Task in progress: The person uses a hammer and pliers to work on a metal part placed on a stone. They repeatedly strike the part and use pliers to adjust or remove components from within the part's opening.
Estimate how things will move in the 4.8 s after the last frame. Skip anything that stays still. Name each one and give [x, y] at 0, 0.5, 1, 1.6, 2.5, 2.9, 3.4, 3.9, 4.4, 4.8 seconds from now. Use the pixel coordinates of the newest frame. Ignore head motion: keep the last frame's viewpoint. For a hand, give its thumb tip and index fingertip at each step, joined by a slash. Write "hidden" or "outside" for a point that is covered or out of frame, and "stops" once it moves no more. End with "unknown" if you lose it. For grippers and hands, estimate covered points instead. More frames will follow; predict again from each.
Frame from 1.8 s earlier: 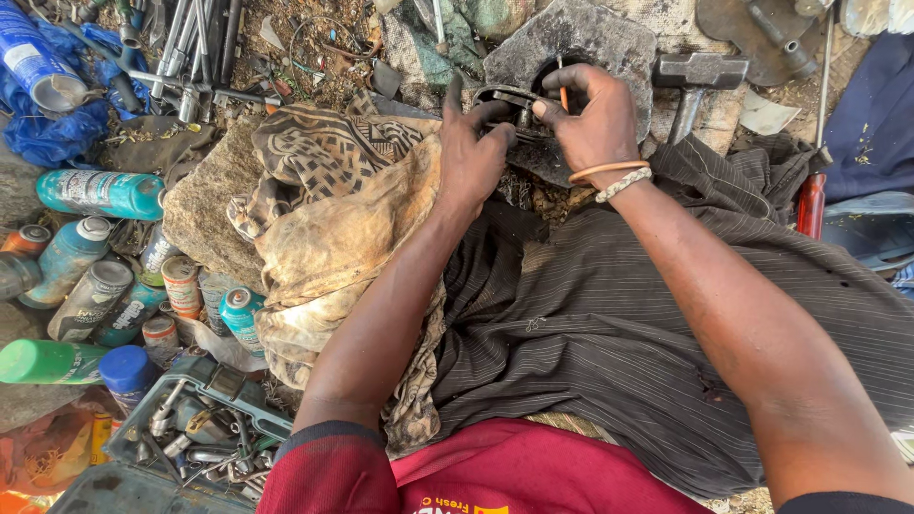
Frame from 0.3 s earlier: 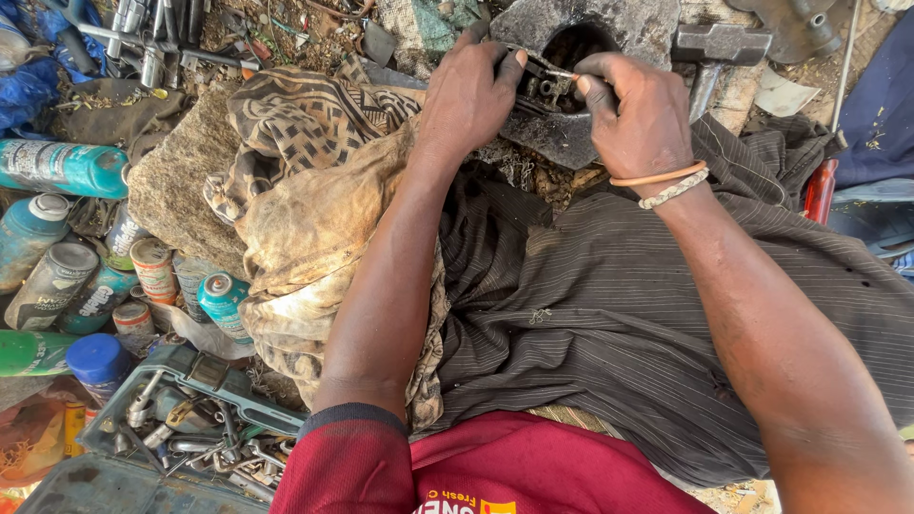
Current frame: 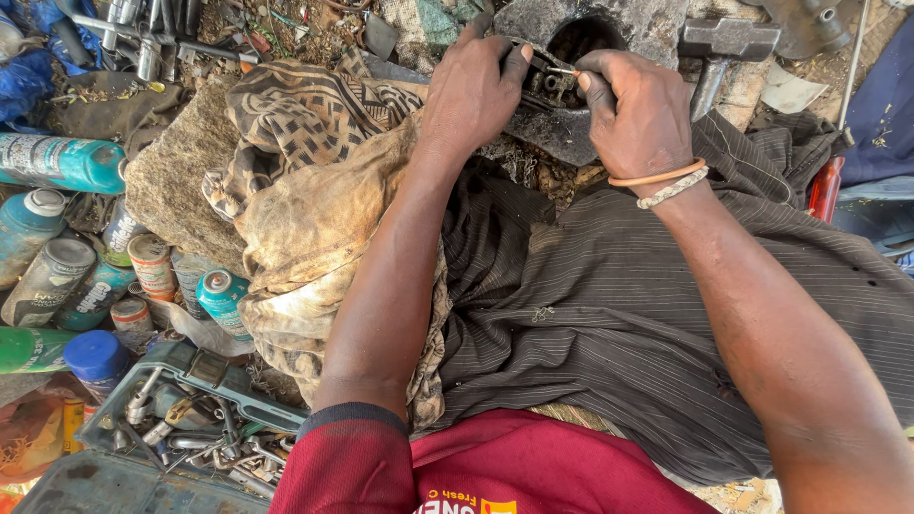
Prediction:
dark round metal part: [547, 80] [548, 76] [557, 76] [579, 83] [563, 90] [567, 85] [573, 101] [580, 89] [592, 93] [575, 99]
small orange screwdriver: [570, 73] [567, 71] [607, 76] [591, 63] [598, 62] [601, 68] [602, 85] [609, 71] [614, 70] [597, 77]
yellow-handled pliers: hidden hidden hidden hidden [626, 163] [682, 131] outside [751, 154] [662, 135] [624, 131]
left hand: [527, 50]/[509, 67] [553, 82]/[515, 37] [575, 93]/[571, 36] [579, 74]/[589, 48] [582, 86]/[590, 45] [574, 84]/[582, 58] [576, 101]/[589, 75] [580, 93]/[595, 66] [577, 91]/[590, 63] [577, 87]/[589, 61]
right hand: [583, 73]/[583, 65] [584, 73]/[584, 69] [588, 74]/[604, 47] [625, 63]/[666, 2] [640, 158]/[683, 143] [699, 149]/[697, 130] outside [717, 143]/[736, 114] [615, 174]/[656, 128] [597, 171]/[660, 104]

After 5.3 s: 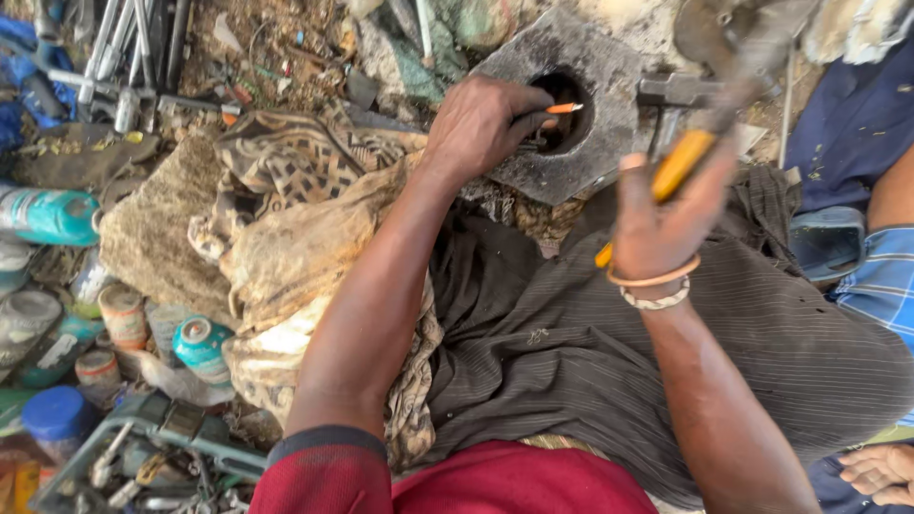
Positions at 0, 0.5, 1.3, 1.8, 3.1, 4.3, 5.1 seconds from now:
dark round metal part: [536, 134] [541, 128] [543, 117] [538, 139] [548, 115] [550, 101] [540, 151]
small orange screwdriver: [561, 109] [563, 104] [564, 90] [556, 113] [559, 88] [562, 72] [550, 127]
yellow-handled pliers: [693, 146] [594, 153] [735, 130] [656, 138] [601, 130] [604, 113] [672, 168]
left hand: [544, 118]/[547, 101] [548, 111]/[553, 95] [538, 112]/[548, 87] [543, 109]/[549, 86] [539, 111]/[550, 83] [542, 105]/[549, 79] [533, 118]/[539, 91]
right hand: [608, 164]/[687, 115] [587, 179]/[647, 106] [624, 169]/[683, 102] [629, 155]/[690, 97] [614, 167]/[656, 100] [613, 160]/[639, 120] [607, 177]/[648, 113]

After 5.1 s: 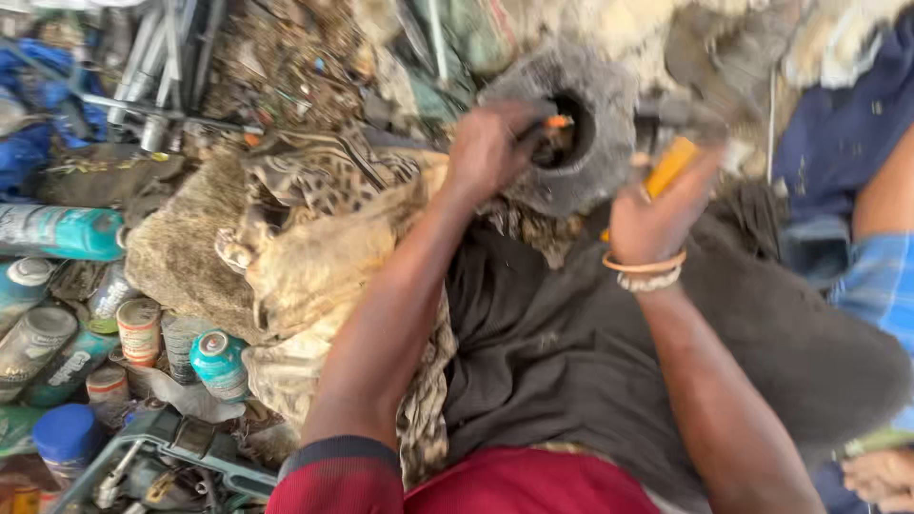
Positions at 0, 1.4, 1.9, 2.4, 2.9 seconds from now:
dark round metal part: [547, 144] [544, 108] [547, 113] [554, 115] [551, 105]
small orange screwdriver: [557, 121] hidden [588, 107] stops
yellow-handled pliers: [677, 160] [595, 94] [647, 91] [645, 92] [653, 88]
left hand: [540, 112]/[546, 85] [535, 115]/[555, 74] [544, 87]/[542, 75] [559, 124]/[555, 84] [561, 124]/[543, 81]
right hand: [612, 169]/[654, 106] [548, 119]/[600, 75] [604, 103]/[638, 66] [599, 92]/[644, 57] [604, 96]/[642, 64]

